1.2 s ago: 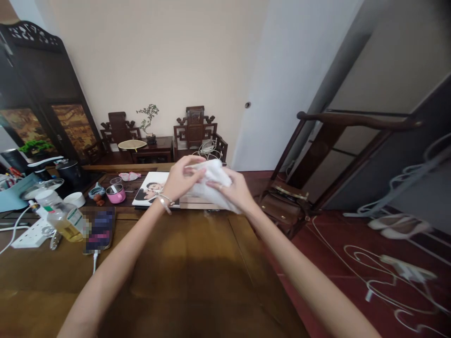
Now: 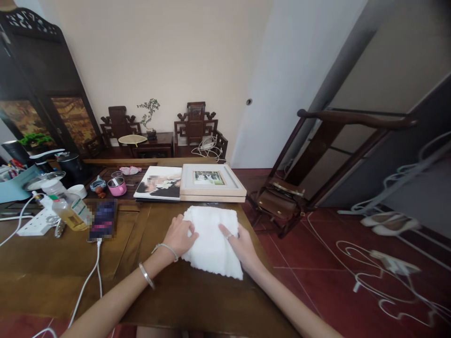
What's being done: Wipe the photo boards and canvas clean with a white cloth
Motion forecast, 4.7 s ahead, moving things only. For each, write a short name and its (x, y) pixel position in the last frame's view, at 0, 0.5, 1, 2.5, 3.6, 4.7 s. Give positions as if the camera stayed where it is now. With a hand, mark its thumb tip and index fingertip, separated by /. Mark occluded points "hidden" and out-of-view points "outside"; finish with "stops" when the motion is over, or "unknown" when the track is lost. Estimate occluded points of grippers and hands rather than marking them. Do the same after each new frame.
white cloth: (213, 241) (209, 244) (209, 246) (185, 210) (197, 205) (192, 291)
left hand: (198, 234)/(194, 236) (195, 217)/(194, 221) (207, 243)/(196, 240) (130, 173)/(130, 170) (113, 183)/(116, 180) (104, 305)/(121, 286)
right hand: (220, 226)/(221, 223) (207, 224)/(201, 210) (197, 225)/(184, 220) (230, 226)/(237, 224) (268, 195)/(265, 193) unknown

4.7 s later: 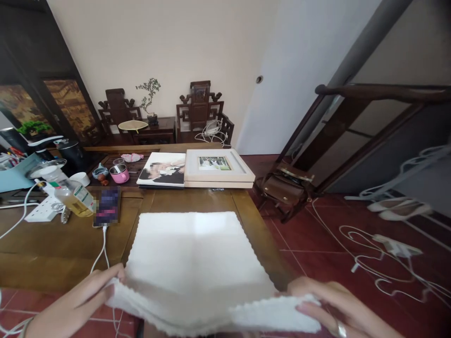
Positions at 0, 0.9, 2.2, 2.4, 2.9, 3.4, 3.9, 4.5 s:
white cloth: (197, 272) (195, 205) (198, 210) (194, 236) (202, 235) (214, 221) (233, 235) (235, 234)
left hand: (112, 286)/(128, 269) (138, 204)/(141, 199) (137, 227)/(149, 225) (145, 256)/(148, 251) (147, 233)/(140, 219) (238, 243)/(248, 219) (202, 252)/(215, 229) (215, 244)/(214, 236)

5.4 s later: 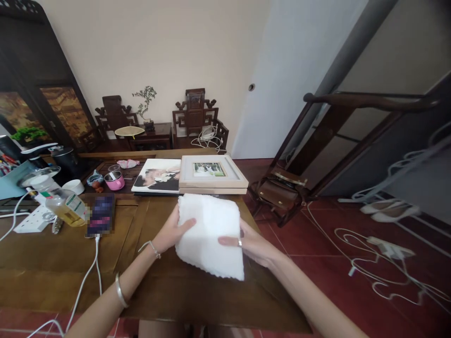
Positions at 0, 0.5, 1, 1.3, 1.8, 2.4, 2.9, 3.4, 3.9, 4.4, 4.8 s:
white cloth: (210, 235) (251, 210) (238, 224) (239, 225) (266, 213) (221, 222) (217, 222) (220, 219) (219, 215) (222, 241) (216, 225)
white wedding portrait photo board: (159, 175) (159, 175) (153, 173) (136, 173) (154, 201) (186, 250) (182, 271) (184, 263) stops
left hand: (198, 220)/(191, 200) (150, 185)/(138, 184) (138, 176)/(134, 176) (116, 172)/(112, 173) unknown
right hand: (221, 240)/(217, 215) (256, 231)/(255, 240) (242, 241)/(240, 254) (243, 242)/(239, 251) (269, 233)/(268, 238) (221, 237)/(207, 237) (221, 240)/(200, 231) (224, 237)/(204, 232) (223, 236)/(205, 231) (225, 270)/(210, 268) (216, 246)/(201, 241)

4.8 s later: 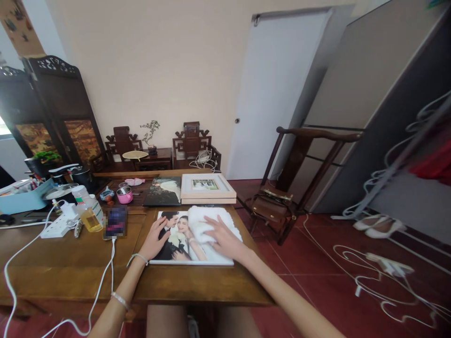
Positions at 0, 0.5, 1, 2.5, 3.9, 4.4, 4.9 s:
white cloth: (213, 225) (219, 247) (211, 219) (217, 242) (215, 235) (211, 214) (218, 248)
right hand: (214, 243)/(202, 240) (221, 272)/(209, 271) (206, 232)/(199, 229) (219, 268)/(207, 266) (211, 256)/(202, 253) (205, 227)/(200, 223) (221, 274)/(211, 275)

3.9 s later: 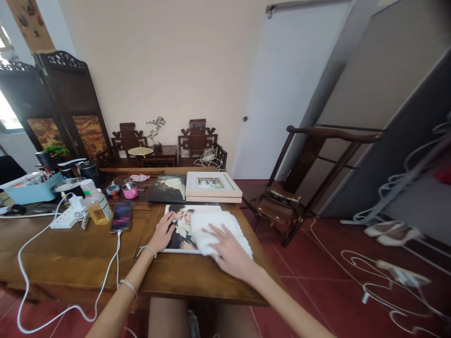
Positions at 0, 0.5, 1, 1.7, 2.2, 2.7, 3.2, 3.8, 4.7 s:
white cloth: (219, 233) (216, 212) (222, 246) (203, 245) (194, 216) (230, 233) (194, 242) (204, 237) (218, 230)
right hand: (215, 254)/(206, 251) (210, 225)/(205, 221) (225, 271)/(214, 272) (199, 272)/(189, 270) (187, 234)/(181, 228) (220, 245)/(215, 242) (193, 266)/(184, 265) unknown

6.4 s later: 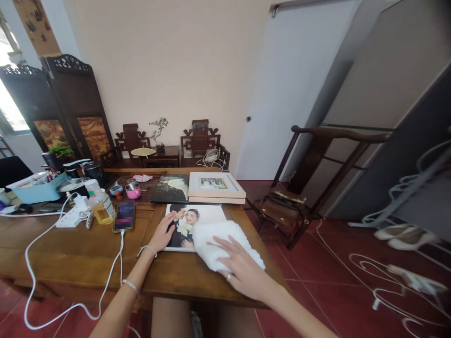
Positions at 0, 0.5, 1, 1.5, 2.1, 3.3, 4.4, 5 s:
white cloth: (225, 244) (216, 216) (217, 218) (219, 236) (217, 226) (221, 226) (208, 245) (195, 230)
right hand: (222, 267)/(214, 269) (207, 229)/(204, 225) (209, 228)/(206, 224) (216, 257)/(211, 259) (211, 241)/(206, 240) (214, 240)/(210, 236) (201, 268)/(193, 265) (189, 251)/(182, 246)

